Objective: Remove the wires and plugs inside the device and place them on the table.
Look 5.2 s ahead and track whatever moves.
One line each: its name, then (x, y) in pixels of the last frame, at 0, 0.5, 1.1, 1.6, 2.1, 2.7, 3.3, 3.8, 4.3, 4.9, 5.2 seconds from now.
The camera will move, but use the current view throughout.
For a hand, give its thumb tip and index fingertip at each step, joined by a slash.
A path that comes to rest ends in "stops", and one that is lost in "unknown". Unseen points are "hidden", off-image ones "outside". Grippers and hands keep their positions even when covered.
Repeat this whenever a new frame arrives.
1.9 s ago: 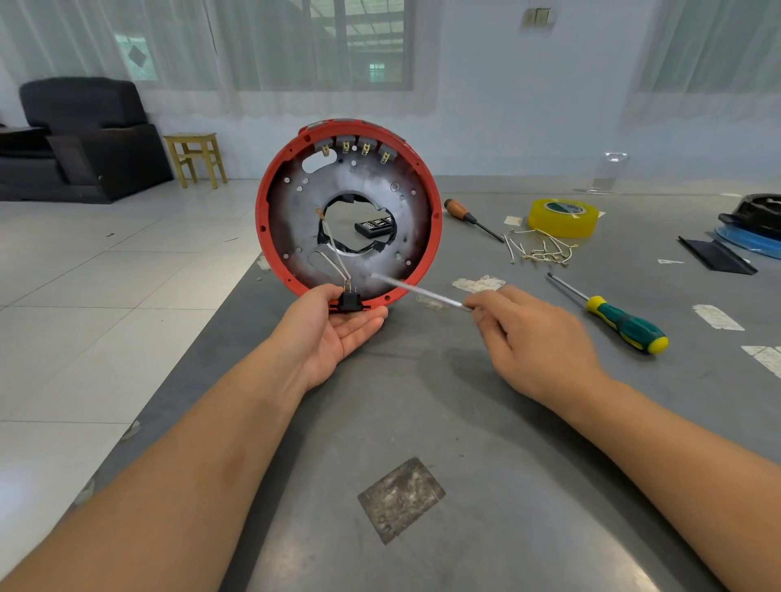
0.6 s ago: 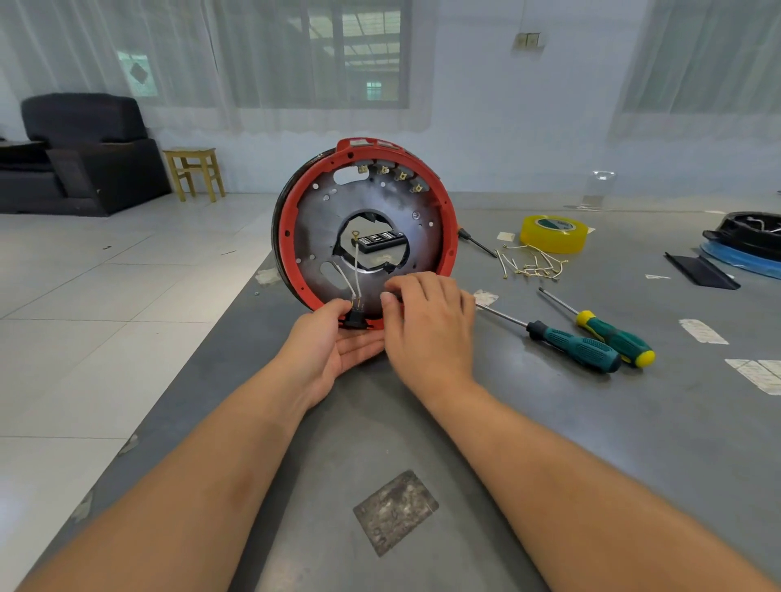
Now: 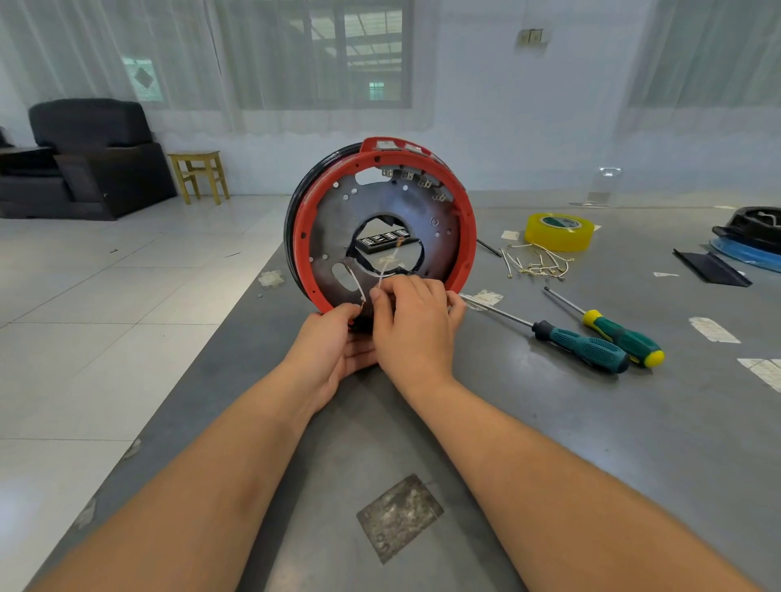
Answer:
round red and black device housing: (381, 232) (363, 232) (368, 226) (363, 225) (360, 225) (359, 225) (384, 227) (383, 234) (375, 237) (358, 235) (348, 234)
short white wire: (387, 264) (473, 234) (465, 265) (461, 264) (477, 255) stops
left hand: (360, 309)/(375, 310) (355, 301)/(364, 310) (356, 282)/(353, 294) (353, 281)/(346, 294) (351, 281)/(346, 294) (351, 284)/(352, 295) (375, 295)/(386, 311) (368, 291)/(385, 313) (375, 306)/(387, 322) (365, 309)/(378, 315) (360, 307)/(375, 314)
right hand: (379, 291)/(377, 296) (458, 275)/(450, 282) (489, 270)/(492, 268) (478, 266)/(470, 267) (455, 266)/(473, 272) (444, 272)/(442, 280) (427, 281)/(429, 275) (433, 278)/(435, 267) (428, 279)/(428, 266) (498, 326)/(504, 303) (510, 324)/(525, 326)

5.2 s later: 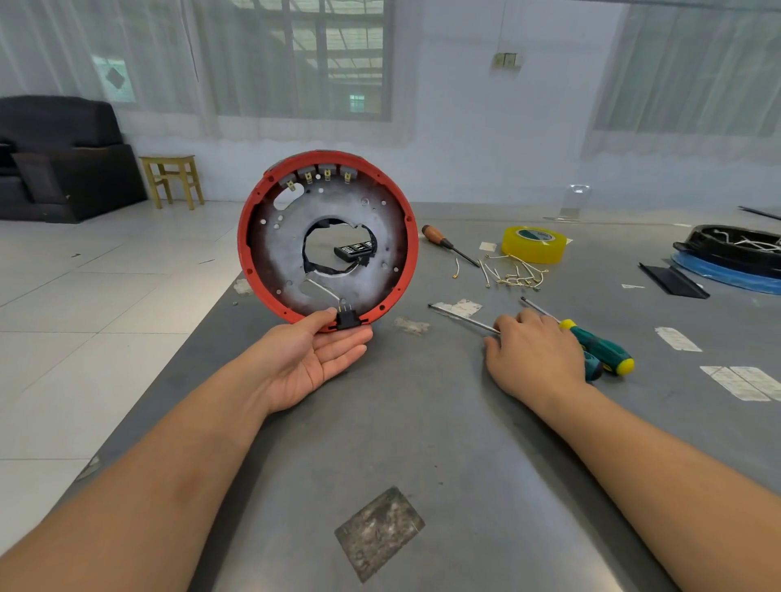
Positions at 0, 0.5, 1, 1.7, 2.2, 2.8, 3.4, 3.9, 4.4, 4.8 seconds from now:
round red and black device housing: (328, 240) (326, 241) (339, 242) (363, 244) (380, 249) (384, 250) (384, 250) (386, 250) (387, 251) (364, 243)
teal and black screwdriver: (532, 342) (497, 339) (486, 311) (486, 294) (488, 282) (491, 285) (492, 283) (492, 282) (493, 286) (486, 299)
left hand: (340, 315)/(355, 323) (336, 321)/(348, 323) (337, 330)/(351, 329) (341, 332)/(353, 332) (346, 332)/(359, 330) (348, 334)/(361, 332) (347, 334)/(361, 333) (348, 335)/(362, 333) (346, 334)/(361, 333) (341, 333)/(356, 332)
right hand: (489, 333)/(503, 335) (474, 335)/(466, 336) (467, 313)/(450, 304) (485, 307)/(450, 299) (485, 299)/(452, 292) (485, 293)/(456, 289) (486, 293)/(456, 288) (483, 293)/(453, 289) (478, 296)/(453, 291) (472, 306)/(446, 300)

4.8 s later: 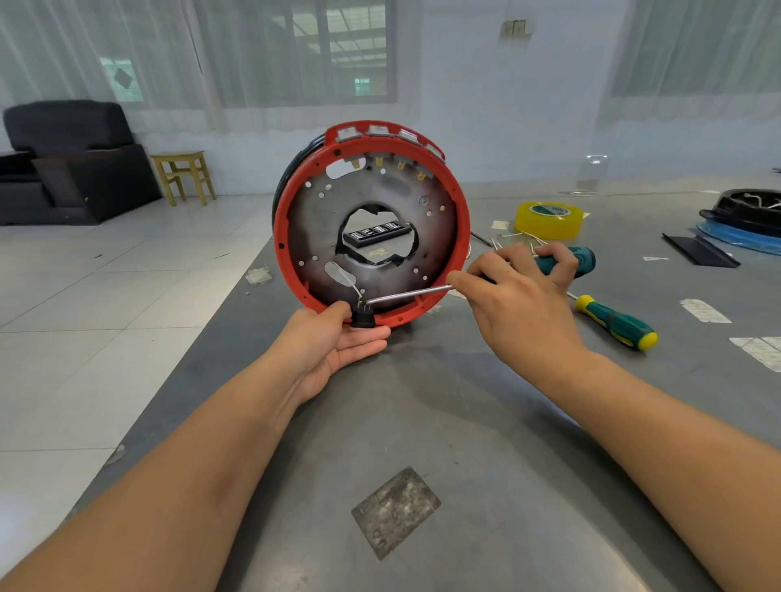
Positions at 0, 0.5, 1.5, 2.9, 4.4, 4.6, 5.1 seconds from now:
round red and black device housing: (371, 226) (395, 233) (385, 230) (396, 232) (374, 224) (367, 223) (339, 224)
teal and black screwdriver: (498, 277) (503, 257) (500, 271) (502, 272) (501, 278) (502, 281) (550, 304)
left hand: (352, 318)/(368, 317) (356, 318)/(371, 312) (350, 316)/(364, 311) (355, 315)/(366, 311) (349, 317)/(361, 310) (347, 318)/(358, 312) (340, 315)/(350, 309)
right hand: (484, 285)/(457, 280) (496, 268)/(463, 267) (492, 282)/(466, 276) (487, 279)/(464, 275) (483, 283)/(463, 281) (487, 281)/(475, 279) (540, 288)/(533, 283)

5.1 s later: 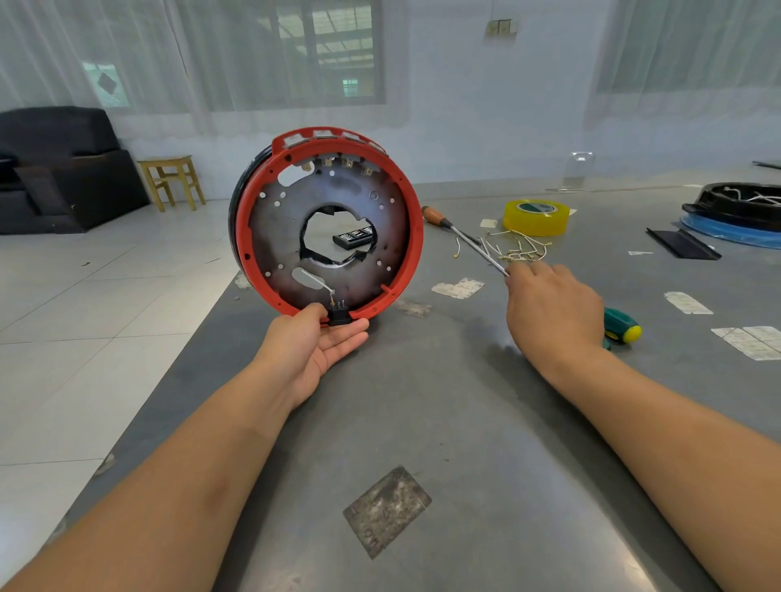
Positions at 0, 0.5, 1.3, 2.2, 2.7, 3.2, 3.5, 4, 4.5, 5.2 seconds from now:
round red and black device housing: (326, 227) (345, 228) (365, 227) (321, 226) (313, 221) stops
teal and black screwdriver: (537, 300) (535, 317) (522, 322) stops
short white wire: (320, 282) (320, 282) (344, 281) (452, 248) (441, 243) (431, 252) (433, 250) (444, 252) (440, 251) (434, 250)
left hand: (330, 317)/(340, 311) (335, 317)/(343, 313) (345, 311)/(365, 306) (330, 307)/(342, 309) (333, 291)/(341, 295) stops
right hand: (526, 285)/(519, 280) (518, 308)/(511, 301) (350, 287)/(357, 294) (459, 264)/(453, 277) (448, 247)/(453, 251) (441, 246)/(443, 243) (422, 264)/(437, 266) (433, 259)/(453, 264) (432, 263)/(449, 275) (423, 261)/(439, 258)

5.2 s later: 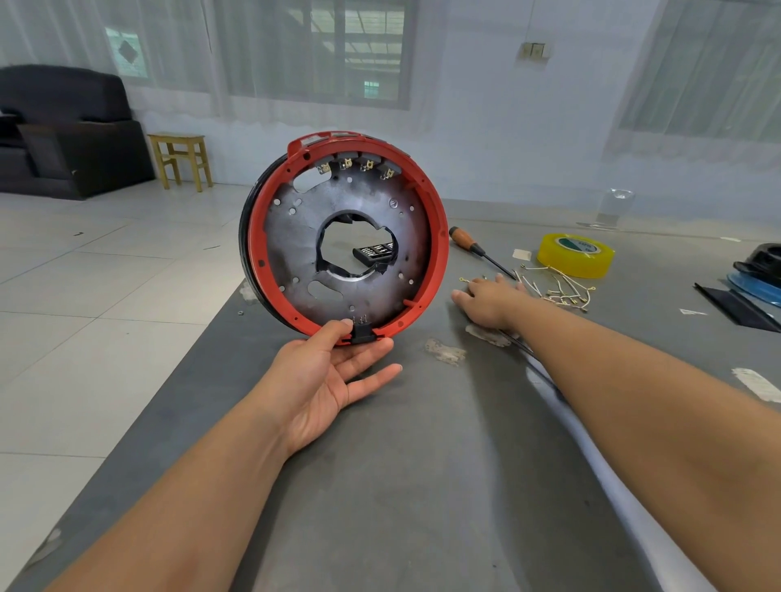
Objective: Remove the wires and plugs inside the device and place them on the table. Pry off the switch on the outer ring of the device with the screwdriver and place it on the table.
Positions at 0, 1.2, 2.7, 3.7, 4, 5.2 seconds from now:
round red and black device housing: (344, 237) (399, 288) (395, 359) (397, 354) (388, 351) (392, 350)
teal and black screwdriver: (570, 383) (570, 383) (584, 389) (612, 387) (621, 386) (621, 386)
short white wire: (467, 281) (485, 291) stops
left hand: (359, 326)/(364, 329) (379, 310)/(327, 376) (417, 390)/(414, 372) (364, 345)/(377, 333) (343, 339)/(353, 332) (314, 332)/(341, 320)
right hand: (455, 292)/(470, 289) (470, 321)/(474, 302) (579, 388)/(568, 375) (575, 363)/(569, 340) (427, 327)/(430, 349) (328, 316)/(381, 360)

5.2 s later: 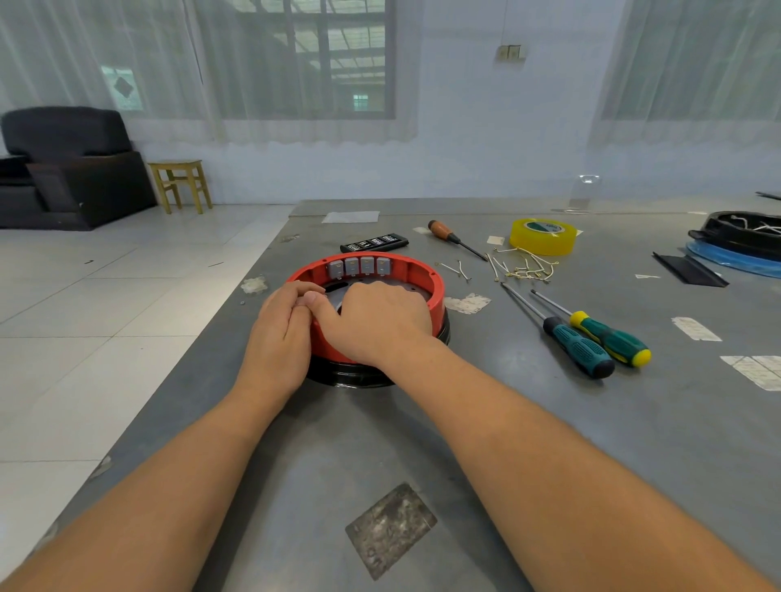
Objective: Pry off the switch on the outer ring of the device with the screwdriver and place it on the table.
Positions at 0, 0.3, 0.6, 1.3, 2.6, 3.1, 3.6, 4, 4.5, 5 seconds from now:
small black power socket: (384, 331) (384, 331) (384, 331) (384, 331) hidden hidden (385, 305) (389, 284) (437, 249) (473, 282)
left hand: (300, 303)/(324, 295) (299, 305)/(323, 295) (298, 305)/(323, 295) (308, 297)/(326, 297) (392, 279)/(374, 307) (392, 259)/(382, 310) (399, 243)/(369, 294) (384, 244)/(383, 277) (394, 307)/(393, 288) (409, 334)/(390, 335)
right hand: (310, 288)/(356, 322) (308, 287)/(358, 318) (307, 286)/(359, 317) (420, 286)/(412, 291) (423, 295)/(411, 302) (423, 296)/(413, 308) (394, 290)/(397, 287) (372, 295)/(386, 286) (432, 268)/(436, 253) (488, 294)/(486, 281)

